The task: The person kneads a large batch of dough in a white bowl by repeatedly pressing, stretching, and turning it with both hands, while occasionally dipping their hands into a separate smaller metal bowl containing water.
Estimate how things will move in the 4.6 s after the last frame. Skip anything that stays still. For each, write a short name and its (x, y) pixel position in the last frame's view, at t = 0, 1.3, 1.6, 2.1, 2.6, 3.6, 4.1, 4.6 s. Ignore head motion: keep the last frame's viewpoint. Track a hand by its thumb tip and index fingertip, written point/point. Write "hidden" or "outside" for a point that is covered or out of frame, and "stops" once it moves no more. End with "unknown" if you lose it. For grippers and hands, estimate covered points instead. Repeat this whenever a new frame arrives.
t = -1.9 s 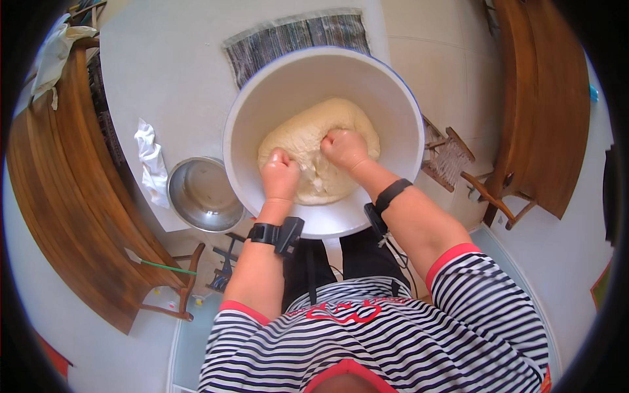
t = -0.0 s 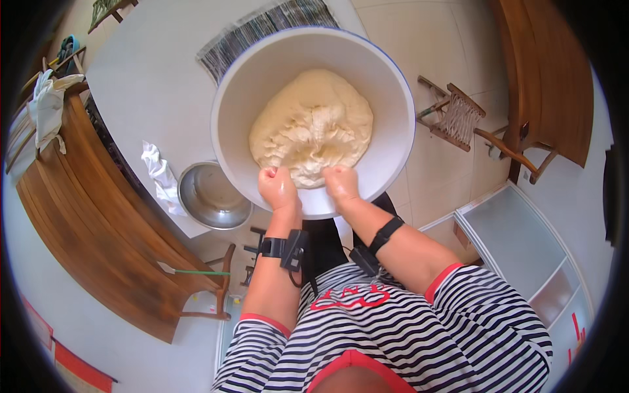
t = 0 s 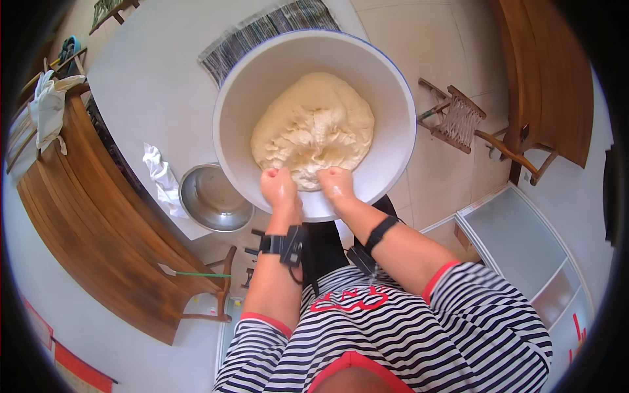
large ball of dough: (313, 130) (313, 132) (304, 144) (295, 141) (302, 138) (297, 137) (286, 131) (302, 131)
left hand: (284, 169)/(284, 172) (317, 83)/(310, 96) (288, 151)/(293, 145) (281, 174)/(274, 144) (293, 171)/(294, 173) (278, 144)/(277, 144) (309, 158)/(303, 164) (312, 156)/(309, 148)
right hand: (320, 175)/(319, 181) (344, 87)/(319, 93) (322, 160)/(318, 146) (307, 170)/(306, 159) (309, 177)/(308, 175) (321, 167)/(319, 163) (302, 146)/(302, 145) (337, 86)/(328, 82)

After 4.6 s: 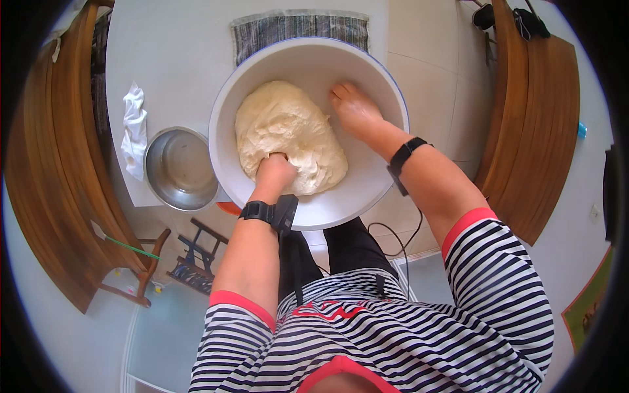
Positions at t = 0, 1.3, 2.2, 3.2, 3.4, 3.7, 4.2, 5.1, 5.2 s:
large ball of dough: (290, 138) (289, 139) (299, 157) (297, 145) (294, 150) (293, 145) (290, 148) (294, 137) (298, 136)
left hand: (291, 164)/(288, 157) (256, 150)/(233, 142) (309, 206)/(294, 172) (287, 181)/(287, 179) (267, 181)/(267, 173) (267, 155)/(267, 157) (284, 154)/(282, 155) (306, 187)/(293, 152) (305, 187)/(299, 153)
right hand: (342, 109)/(335, 102) (313, 100)/(318, 88) (313, 183)/(312, 178) (294, 187)/(301, 180) (304, 188)/(313, 184) (287, 169)/(298, 159) (312, 156)/(317, 150) (306, 186)/(309, 180) (306, 185)/(310, 176)

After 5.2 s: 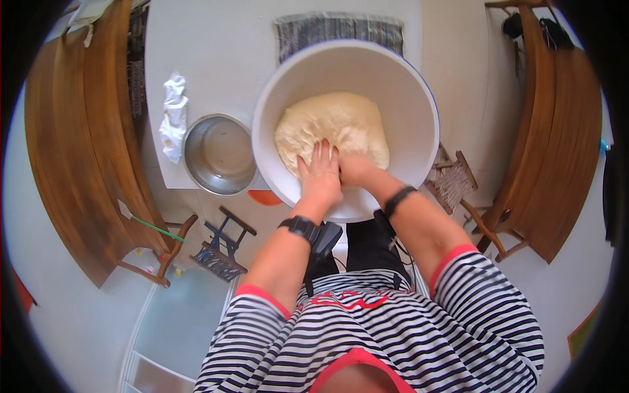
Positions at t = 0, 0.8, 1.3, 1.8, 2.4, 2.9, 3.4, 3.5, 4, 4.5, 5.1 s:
large ball of dough: (331, 133) (330, 138) (330, 138) (330, 138) (330, 138) (330, 139) (330, 135) (329, 136) (329, 138) (323, 140) (325, 121)
left hand: (335, 182)/(332, 149) (232, 152)/(216, 146) (339, 154)/(339, 152) (349, 162)/(359, 167) (348, 157)/(346, 155) (315, 157)/(313, 160) (325, 166)/(322, 167) (328, 176)/(325, 178) (319, 182)/(309, 169) (297, 164)/(310, 162) (315, 141)/(311, 139)
right hand: (337, 181)/(341, 172) (336, 171)/(339, 161) (342, 155)/(320, 155) (325, 164)/(327, 178) (343, 166)/(337, 160) (332, 150)/(337, 155) (335, 158)/(337, 160) (336, 172)/(341, 176) (347, 176)/(350, 161) (356, 152)/(360, 159) (321, 143)/(345, 137)

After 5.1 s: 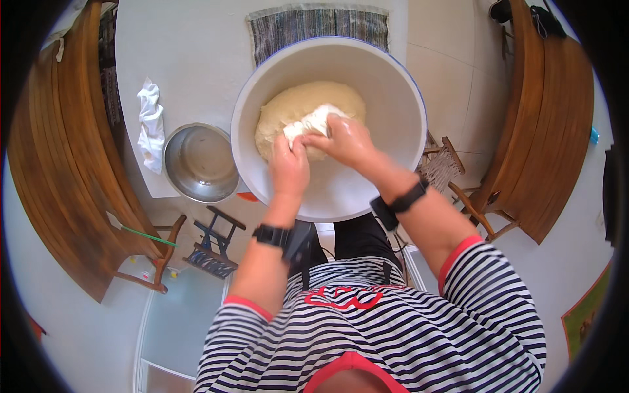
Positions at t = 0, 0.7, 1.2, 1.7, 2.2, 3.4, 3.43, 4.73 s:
large ball of dough: (310, 118) (317, 117) (313, 115) (308, 118) (317, 122) (291, 127) (297, 128) (301, 126)
left hand: (301, 141)/(296, 137) (275, 124)/(279, 114) (295, 136)/(293, 122) (305, 144)/(307, 144) (331, 72)/(321, 65) (275, 160)/(269, 128) (280, 163)/(273, 131) (287, 120)/(288, 132)
right hand: (306, 143)/(331, 134) (306, 151)/(316, 139) (291, 155)/(294, 144) (301, 130)/(310, 133) (375, 135)/(366, 129) (285, 163)/(288, 129) (289, 162)/(294, 130) (310, 126)/(302, 150)

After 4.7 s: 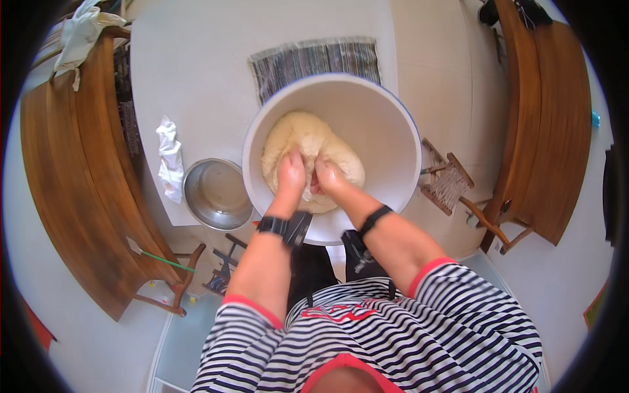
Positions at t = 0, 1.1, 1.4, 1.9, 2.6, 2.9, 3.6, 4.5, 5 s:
large ball of dough: (311, 157) (312, 163) (310, 167) (327, 176) (326, 167) (329, 162) (324, 159) (326, 164) (326, 164)
left hand: (298, 152)/(300, 163) (279, 172)/(284, 160) (272, 150)/(289, 139) (340, 210)/(320, 182) (320, 200)/(321, 201) (323, 194)/(322, 191) (326, 179)/(319, 176) (289, 211)/(284, 193) (233, 175)/(210, 173)
right hand: (319, 157)/(313, 179) (307, 111)/(313, 117) (288, 124)/(294, 130) (348, 192)/(342, 185) (333, 201)/(334, 197) (331, 201)/(332, 193) (336, 182)/(339, 179) (332, 230)/(329, 200) (328, 210)/(332, 192)

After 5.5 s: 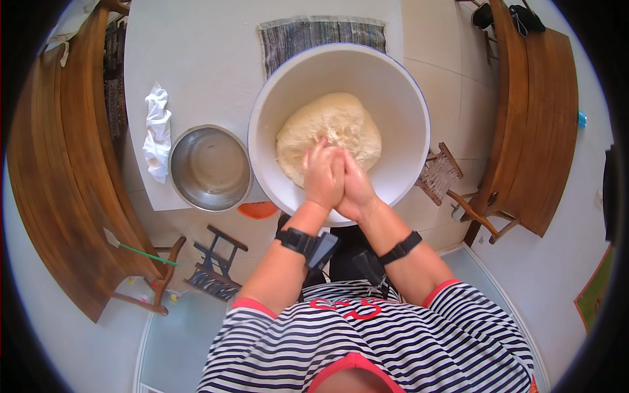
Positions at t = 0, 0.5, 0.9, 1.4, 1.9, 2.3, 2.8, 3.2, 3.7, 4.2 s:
large ball of dough: (328, 138) (328, 138) (332, 140) (327, 137) (323, 134) (329, 136) (321, 140) (331, 118) stops
left hand: (337, 157)/(336, 147) (352, 157)/(355, 163) (321, 135)/(319, 140) (315, 140)/(311, 140) (318, 163)/(315, 160) (291, 147)/(279, 135) (299, 161)/(316, 155) (324, 135)/(317, 134) (323, 125)/(310, 132) (328, 140)/(315, 124)
right hand: (346, 149)/(317, 149) (328, 152)/(331, 174) (342, 146)/(345, 147) (331, 140)/(332, 140) (333, 164)/(338, 165) (376, 128)/(383, 116) (361, 152)/(337, 156) (333, 138)/(343, 137) (332, 126)/(339, 123) (326, 144)/(329, 144)

